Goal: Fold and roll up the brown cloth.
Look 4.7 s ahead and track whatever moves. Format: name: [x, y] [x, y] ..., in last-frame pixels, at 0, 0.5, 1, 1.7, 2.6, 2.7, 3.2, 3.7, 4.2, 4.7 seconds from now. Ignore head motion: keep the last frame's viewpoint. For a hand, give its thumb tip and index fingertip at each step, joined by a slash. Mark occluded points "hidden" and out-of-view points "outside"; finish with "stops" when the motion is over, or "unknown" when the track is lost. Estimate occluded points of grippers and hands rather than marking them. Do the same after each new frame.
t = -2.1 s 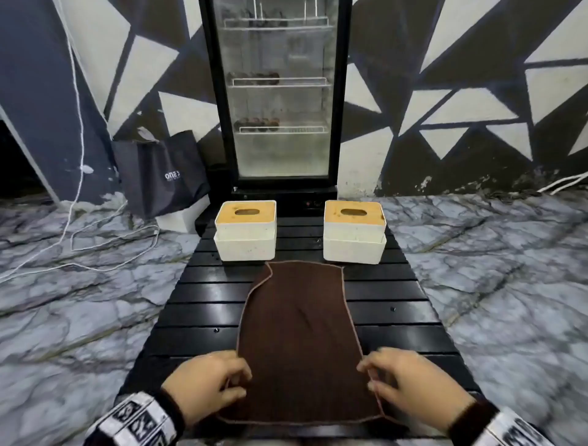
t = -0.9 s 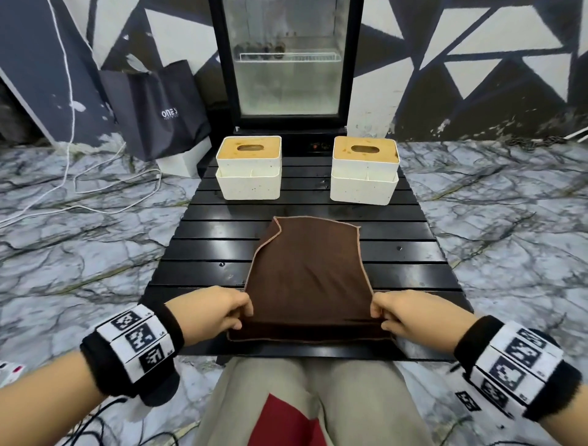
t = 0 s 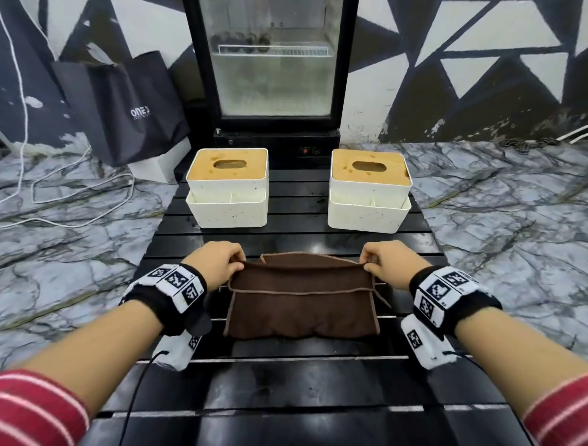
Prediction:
brown cloth: [302, 297] [302, 297] [304, 299] [328, 341] [323, 308] [321, 308] [321, 311] [325, 311] [362, 313] [362, 311]
left hand: [242, 262]/[242, 259] [244, 267]/[243, 261] [250, 340]/[249, 321] [241, 374]/[254, 370] [250, 292]/[255, 287] [250, 292]/[257, 288] [259, 299]/[260, 299] [260, 316]/[262, 304] [326, 310]/[337, 299] [332, 316]/[331, 304]
right hand: [366, 264]/[364, 265] [364, 268]/[360, 265] [358, 346]/[354, 323] [416, 372]/[409, 373] [392, 291]/[386, 288] [391, 291]/[386, 288] [382, 317]/[382, 304] [387, 337]/[377, 307] stops

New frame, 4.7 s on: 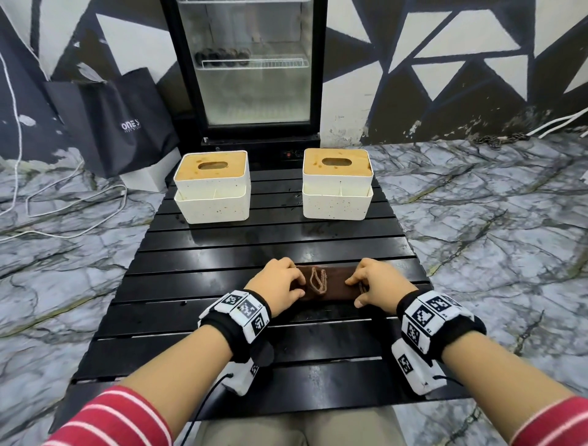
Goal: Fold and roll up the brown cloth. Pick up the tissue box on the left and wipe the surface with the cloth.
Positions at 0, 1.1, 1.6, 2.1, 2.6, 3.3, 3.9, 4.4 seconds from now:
brown cloth: [329, 283] [286, 283] [276, 285] [280, 289] [287, 293] [331, 316] [364, 335] [320, 309]
left hand: [304, 289]/[304, 280] [262, 292]/[260, 273] [263, 293]/[258, 275] [262, 293]/[260, 273] [262, 293]/[260, 274] [324, 332]/[312, 292] [344, 355]/[326, 301] [287, 300]/[279, 259]
right hand: [355, 306]/[346, 281] [290, 276]/[283, 277] [288, 287]/[255, 268] [278, 296]/[265, 282] [285, 308]/[268, 282] [330, 327]/[317, 298] [360, 343]/[346, 310] [305, 291]/[295, 261]

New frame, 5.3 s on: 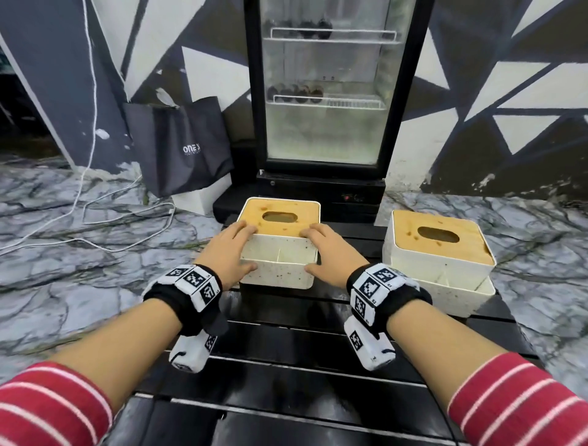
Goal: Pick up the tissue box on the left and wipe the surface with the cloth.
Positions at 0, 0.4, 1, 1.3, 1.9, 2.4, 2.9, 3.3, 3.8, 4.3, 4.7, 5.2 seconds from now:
white tissue box with wooden lid: [278, 241] [280, 252] [312, 342] [346, 424] outside outside outside outside outside outside outside outside
left hand: [257, 262]/[255, 223] [258, 277]/[258, 240] [284, 388]/[280, 328] outside/[307, 394] outside outside/[394, 432] outside/[446, 402] outside/[448, 400] outside/[434, 370] outside/[365, 341] outside/[360, 334] outside/[334, 331]
right hand: [305, 266]/[299, 230] [314, 280]/[303, 246] [364, 391]/[346, 340] outside/[385, 413] outside outside outside outside outside outside outside/[456, 402] outside/[454, 421]

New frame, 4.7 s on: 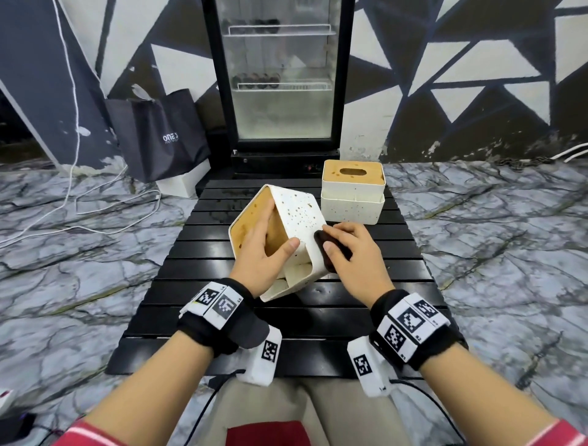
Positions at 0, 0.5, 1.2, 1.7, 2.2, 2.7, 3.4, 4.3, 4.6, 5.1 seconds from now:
brown cloth: [330, 248] [324, 252] [309, 252] [309, 246] [314, 246] [315, 251] [317, 240] [320, 223] [320, 215] [310, 227]
white tissue box with wooden lid: [279, 241] [274, 245] [278, 242] [282, 242] [283, 240] stops
left hand: [298, 238]/[273, 197] [295, 245]/[262, 199] [299, 250]/[276, 199] [302, 252]/[281, 200] [302, 250]/[280, 196] [297, 239]/[279, 193] [297, 243]/[281, 194] [305, 245]/[293, 195] [306, 244]/[294, 195] [305, 241]/[289, 193]
right hand: [326, 244]/[323, 226] [325, 250]/[319, 231] [308, 246]/[299, 226] [310, 242]/[300, 221] [315, 241]/[307, 220] [320, 247]/[309, 225] [319, 238]/[313, 216] [321, 219]/[315, 197] [321, 214]/[316, 192] [311, 224]/[303, 200]

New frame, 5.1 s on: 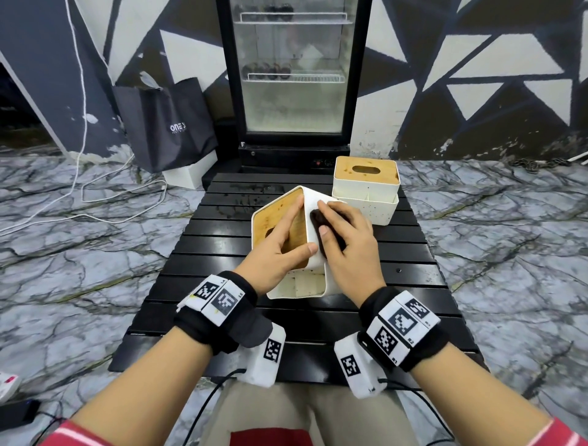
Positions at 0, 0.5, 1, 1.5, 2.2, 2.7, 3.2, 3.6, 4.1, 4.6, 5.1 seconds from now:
brown cloth: [323, 229] [327, 208] [332, 247] [319, 259] [311, 240] [306, 221] [312, 210] [316, 204] [331, 242] [305, 236] [319, 206]
left hand: [318, 244]/[303, 193] [313, 244]/[302, 195] [309, 247]/[290, 195] [303, 246]/[278, 193] [304, 246]/[287, 197] [312, 249]/[297, 197] [314, 251]/[300, 197] [314, 249]/[302, 197] [302, 246]/[288, 197] [305, 249]/[290, 195] [303, 259]/[292, 204]
right hand: [325, 226]/[317, 200] [330, 206]/[325, 184] [340, 253]/[332, 222] [331, 267]/[319, 234] [321, 241]/[312, 211] [318, 224]/[308, 194] [324, 213]/[315, 183] [325, 205]/[318, 178] [332, 248]/[332, 216] [314, 238]/[306, 207] [326, 208]/[318, 183]

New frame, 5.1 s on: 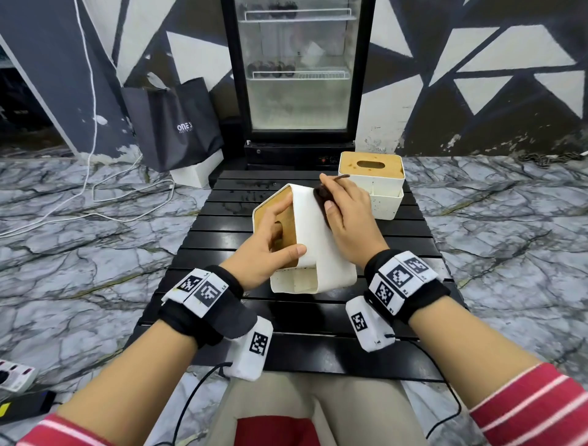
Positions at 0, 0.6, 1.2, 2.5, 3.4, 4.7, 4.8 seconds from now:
brown cloth: [323, 199] [341, 205] [341, 234] [339, 251] [319, 247] [334, 251] [326, 243]
white tissue box with wooden lid: [302, 239] [306, 247] [304, 240] [309, 232] [310, 230] [313, 232] [315, 232]
left hand: [308, 249]/[297, 196] [294, 238]/[287, 190] [297, 232]/[279, 204] [327, 269]/[300, 200] [322, 264]/[302, 198] [322, 253]/[307, 198] [325, 255]/[311, 198]
right hand: [330, 200]/[322, 176] [345, 199]/[335, 176] [345, 227]/[334, 207] [336, 249]/[328, 228] [324, 247]/[311, 221] [338, 250]/[330, 221] [332, 243]/[323, 216]

